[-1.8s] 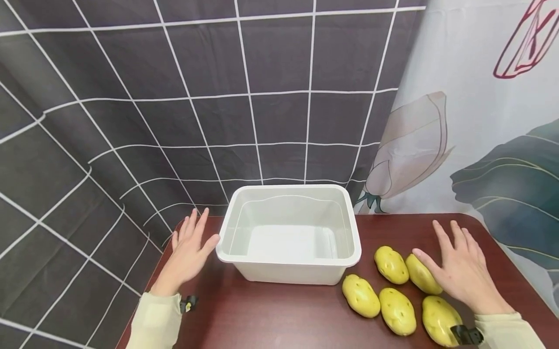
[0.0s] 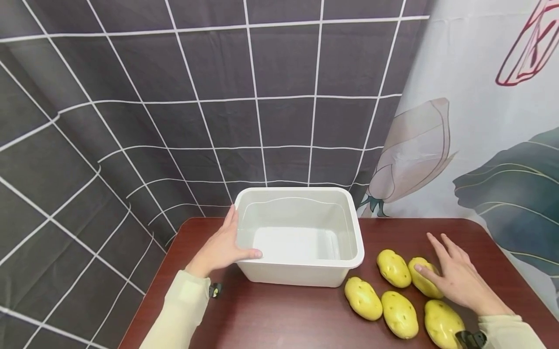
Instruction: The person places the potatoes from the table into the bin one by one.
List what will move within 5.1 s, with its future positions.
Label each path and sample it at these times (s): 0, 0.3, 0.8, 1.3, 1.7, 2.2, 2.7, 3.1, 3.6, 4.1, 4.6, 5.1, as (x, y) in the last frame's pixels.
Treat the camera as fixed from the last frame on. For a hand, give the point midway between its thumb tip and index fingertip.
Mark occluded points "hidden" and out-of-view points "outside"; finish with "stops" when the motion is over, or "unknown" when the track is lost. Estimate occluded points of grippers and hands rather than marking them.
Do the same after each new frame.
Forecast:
yellow potato: (425, 278) (425, 278) (425, 278) (425, 278) (425, 278) (425, 278) (424, 278) (425, 277) (426, 273) (430, 269) (427, 265) (424, 261)
right hand: (429, 249) (427, 251) (425, 254) (423, 257) (420, 266) (423, 274) (426, 276) (428, 276) (430, 269) (435, 265) (431, 261) (428, 258)

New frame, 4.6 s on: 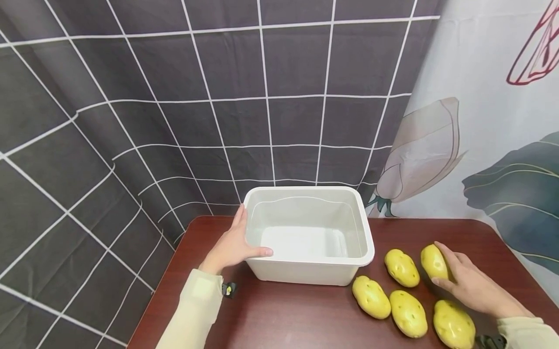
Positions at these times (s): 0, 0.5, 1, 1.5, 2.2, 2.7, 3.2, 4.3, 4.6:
yellow potato: (436, 264) (433, 260) (433, 258) (430, 256) (425, 250) (422, 245) (417, 242) (409, 236) (406, 234)
right hand: (440, 261) (437, 257) (437, 255) (433, 253) (428, 248) (422, 243) (418, 241) (412, 233) (410, 231)

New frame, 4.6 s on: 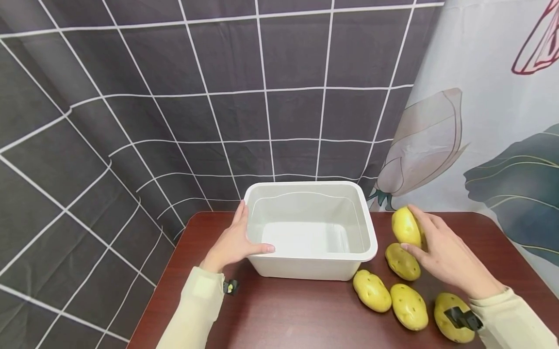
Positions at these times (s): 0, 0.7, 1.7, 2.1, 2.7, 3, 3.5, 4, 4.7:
yellow potato: (408, 229) (403, 225) (394, 219) (390, 216) (384, 211) (379, 210) (375, 205) (369, 202) (358, 198)
right hand: (411, 226) (407, 222) (397, 216) (393, 214) (386, 208) (381, 208) (376, 203) (371, 198) (359, 195)

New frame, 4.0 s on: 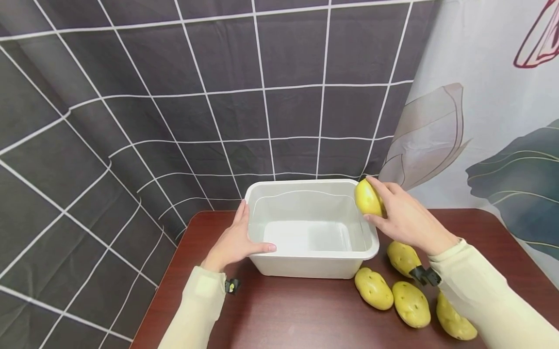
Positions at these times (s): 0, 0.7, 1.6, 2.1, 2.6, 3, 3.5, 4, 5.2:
yellow potato: (369, 200) (359, 196) (346, 195) (342, 195) (339, 194) (338, 199) (343, 225) stops
right hand: (371, 196) (359, 193) (347, 192) (341, 192) (339, 192) (338, 198) (341, 194) (342, 193) (356, 200)

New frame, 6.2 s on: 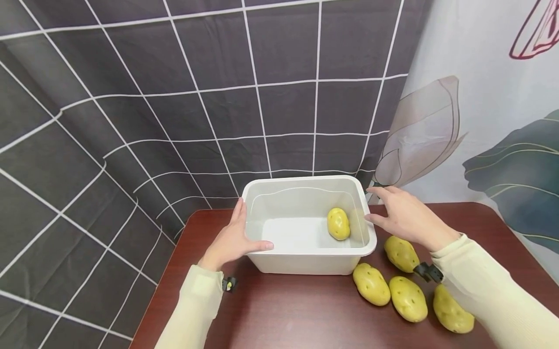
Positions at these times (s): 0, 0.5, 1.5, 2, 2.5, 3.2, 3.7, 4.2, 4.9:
right hand: (371, 204) (385, 211) (405, 228) (418, 236) (423, 241) (430, 259) (437, 268) (441, 283) (443, 298)

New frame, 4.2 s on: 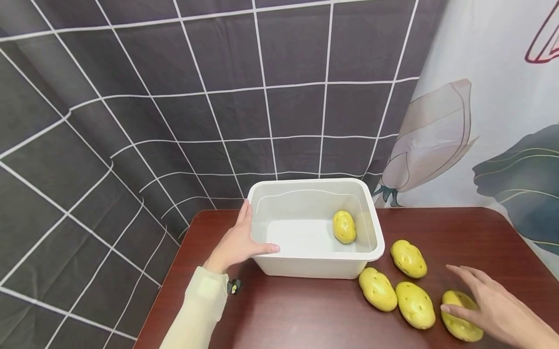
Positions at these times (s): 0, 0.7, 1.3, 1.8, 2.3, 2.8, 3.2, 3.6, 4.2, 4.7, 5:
right hand: (450, 289) (451, 304) (453, 311) (454, 317) (453, 317) (453, 317) (454, 316) (455, 316) (455, 310) stops

